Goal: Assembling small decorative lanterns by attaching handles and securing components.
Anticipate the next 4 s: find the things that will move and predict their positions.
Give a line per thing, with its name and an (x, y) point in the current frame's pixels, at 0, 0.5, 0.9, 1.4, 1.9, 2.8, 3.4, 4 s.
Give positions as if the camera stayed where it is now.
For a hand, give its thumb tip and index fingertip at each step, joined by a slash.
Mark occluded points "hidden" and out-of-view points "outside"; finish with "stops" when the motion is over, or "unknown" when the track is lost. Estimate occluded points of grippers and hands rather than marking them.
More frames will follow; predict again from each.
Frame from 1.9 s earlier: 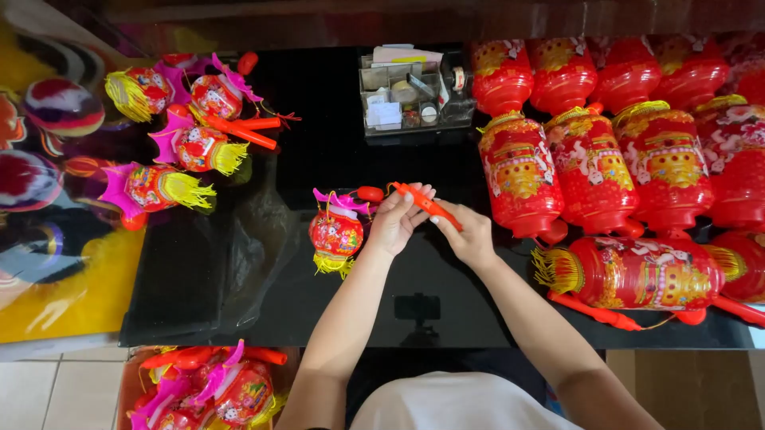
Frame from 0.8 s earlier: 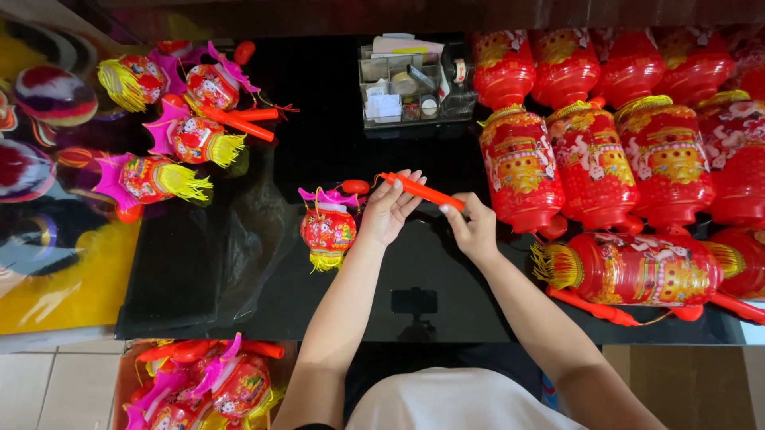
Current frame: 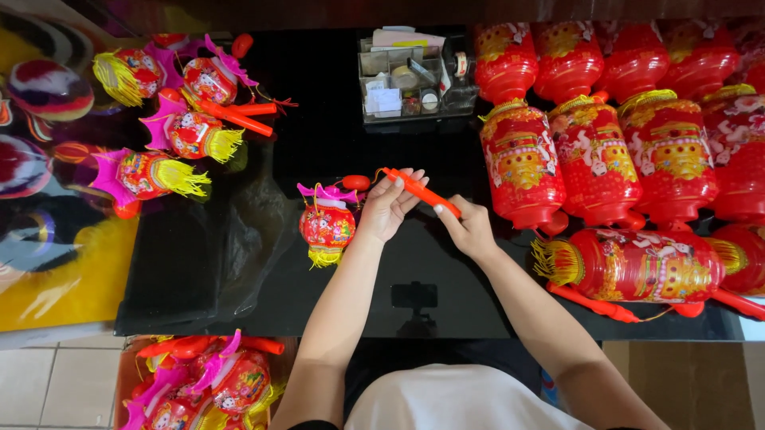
red plastic lantern handle: (423, 192) (423, 192) (427, 192) (426, 191) (425, 191) (400, 209) (412, 149) (409, 198)
left hand: (403, 178)/(410, 167) (401, 179)/(410, 166) (401, 179)/(410, 168) (400, 178)/(408, 166) (400, 177)/(408, 166) (376, 167)/(394, 164) (381, 166)/(401, 165) (394, 177)/(411, 176)
right hand: (437, 207)/(441, 212) (440, 205)/(439, 211) (441, 206)/(446, 196) (440, 204)/(446, 196) (440, 206)/(445, 202) (395, 224)/(394, 211) (409, 135)/(412, 130) (404, 211)/(407, 192)

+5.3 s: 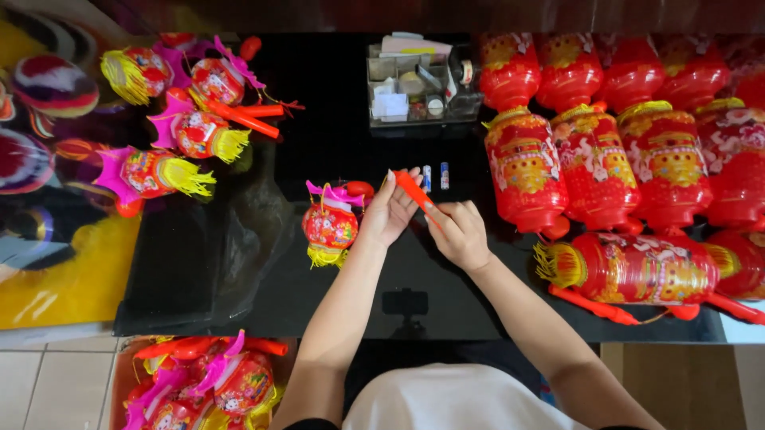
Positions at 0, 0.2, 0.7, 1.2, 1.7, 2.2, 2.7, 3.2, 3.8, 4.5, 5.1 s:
left hand: (392, 171)/(406, 167) (396, 175)/(405, 168) (408, 179)/(409, 171) (411, 181)/(413, 173) (408, 180)/(410, 171) (411, 181)/(412, 172) (414, 182)/(414, 171) (415, 182)/(415, 171) stops
right hand: (431, 216)/(428, 209) (433, 214)/(430, 210) (435, 217)/(441, 210) (441, 217)/(452, 222) (438, 218)/(447, 222) (437, 214)/(442, 211) (434, 215)/(443, 211) (434, 213)/(445, 209) (437, 208)/(434, 213) (430, 217)/(438, 203) (431, 215)/(438, 204)

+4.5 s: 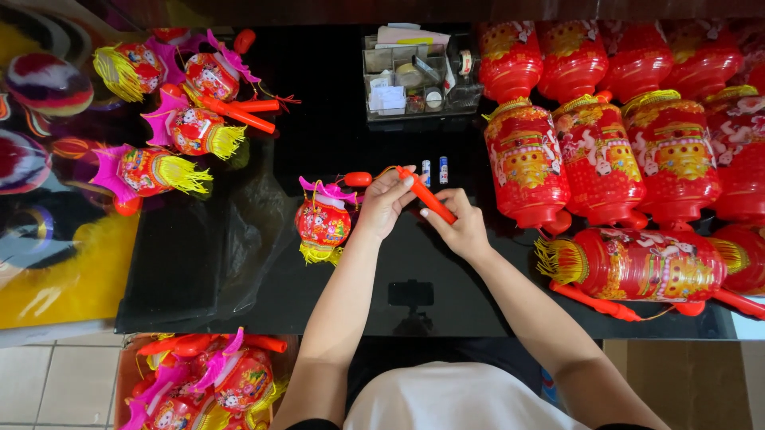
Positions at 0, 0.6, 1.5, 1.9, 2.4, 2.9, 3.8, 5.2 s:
small round red lantern with pink roof: (323, 222) (323, 222) (336, 220) (336, 209) (249, 305) outside outside outside
red plastic lantern handle: (428, 197) (427, 197) (435, 194) (410, 203) (269, 275) outside (153, 427) (153, 427)
small round red lantern with pink roof: (142, 171) (142, 171) (142, 171) (142, 171) (142, 171) (142, 171) (142, 171) (108, 263)
white and blue AA battery: (426, 172) (426, 172) (426, 172) (426, 172) (426, 172) (426, 172) (426, 172) (426, 189)
left hand: (413, 178)/(413, 165) (417, 181)/(413, 163) (373, 215)/(355, 203) (363, 219)/(306, 184) (242, 310)/(176, 310) outside (83, 397)/outside (130, 267)/(83, 292)
right hand: (427, 212)/(436, 198) (429, 210)/(436, 200) (443, 205)/(439, 203) (418, 216)/(419, 201) (294, 295)/(278, 281) outside (320, 261)/(318, 239) (408, 201)/(420, 164)

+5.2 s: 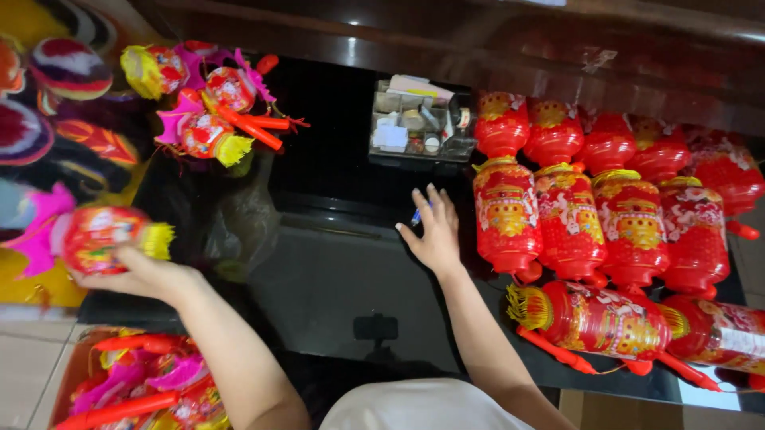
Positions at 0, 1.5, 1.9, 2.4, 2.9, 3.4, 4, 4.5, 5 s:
small round red lantern with pink roof: (105, 239) (373, 230) (383, 223) (389, 230) (363, 220) (389, 233) (388, 229) (365, 220) (359, 222)
red plastic lantern handle: hidden (441, 231) (423, 244) (436, 244) (422, 252) (443, 237) (439, 230) (439, 227) (432, 230)
left hand: (123, 248)/(70, 266) (377, 254)/(358, 204) (392, 246)/(368, 204) (403, 245)/(378, 211) (390, 237)/(357, 209) (401, 244)/(388, 216) (399, 240)/(382, 212) (371, 225)/(349, 204) (348, 216)/(356, 209)
right hand: (400, 224)/(415, 192) (424, 226)/(429, 204) (401, 238)/(413, 203) (424, 224)/(423, 231) (423, 228)/(408, 211) (428, 217)/(430, 202) (420, 207)/(423, 218) (428, 228)/(435, 209) (428, 228)/(427, 221)

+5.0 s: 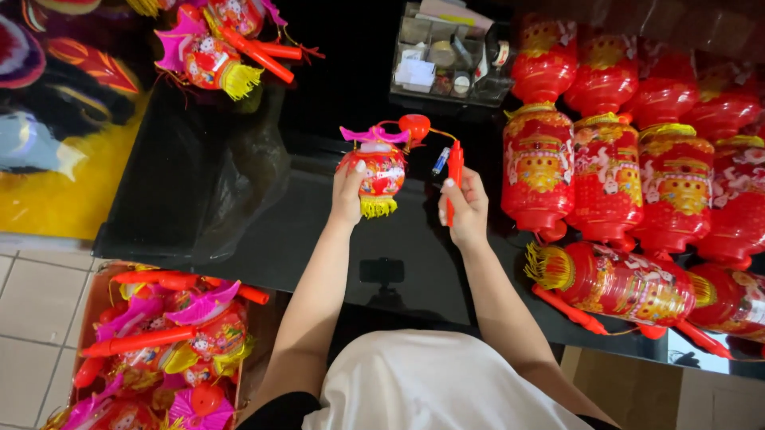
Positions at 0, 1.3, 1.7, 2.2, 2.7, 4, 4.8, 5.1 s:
small round red lantern with pink roof: (377, 170) (395, 173) (402, 172) (417, 175) (416, 172) (388, 176) (386, 175) (394, 182)
red plastic lantern handle: (454, 183) (449, 190) (447, 190) (443, 196) (433, 198) (449, 196) (458, 188) (458, 189)
left hand: (365, 163)/(373, 155) (384, 186)/(387, 157) (402, 199)/(392, 150) (409, 188)/(385, 153) (410, 154)/(401, 145) (377, 170)/(387, 162) (360, 162)/(385, 157) (374, 183)/(389, 160)
right hand: (450, 180)/(450, 173) (456, 180)/(437, 177) (456, 180)/(439, 171) (456, 184)/(438, 175) (445, 189)/(434, 163) (458, 188)/(438, 184) (466, 177)/(448, 170) (467, 178)/(448, 170)

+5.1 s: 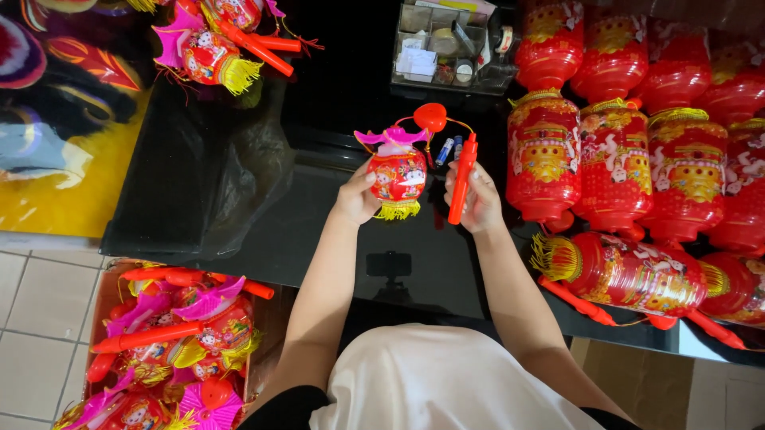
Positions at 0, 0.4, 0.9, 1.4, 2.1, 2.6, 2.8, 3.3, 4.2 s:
left hand: (377, 176)/(392, 153) (371, 168)/(385, 158) (379, 180)/(392, 150) (369, 165)/(382, 154) (368, 165)/(381, 153) (377, 164)/(392, 151) (378, 165)/(392, 153) (382, 165)/(397, 156) (385, 173)/(402, 165)

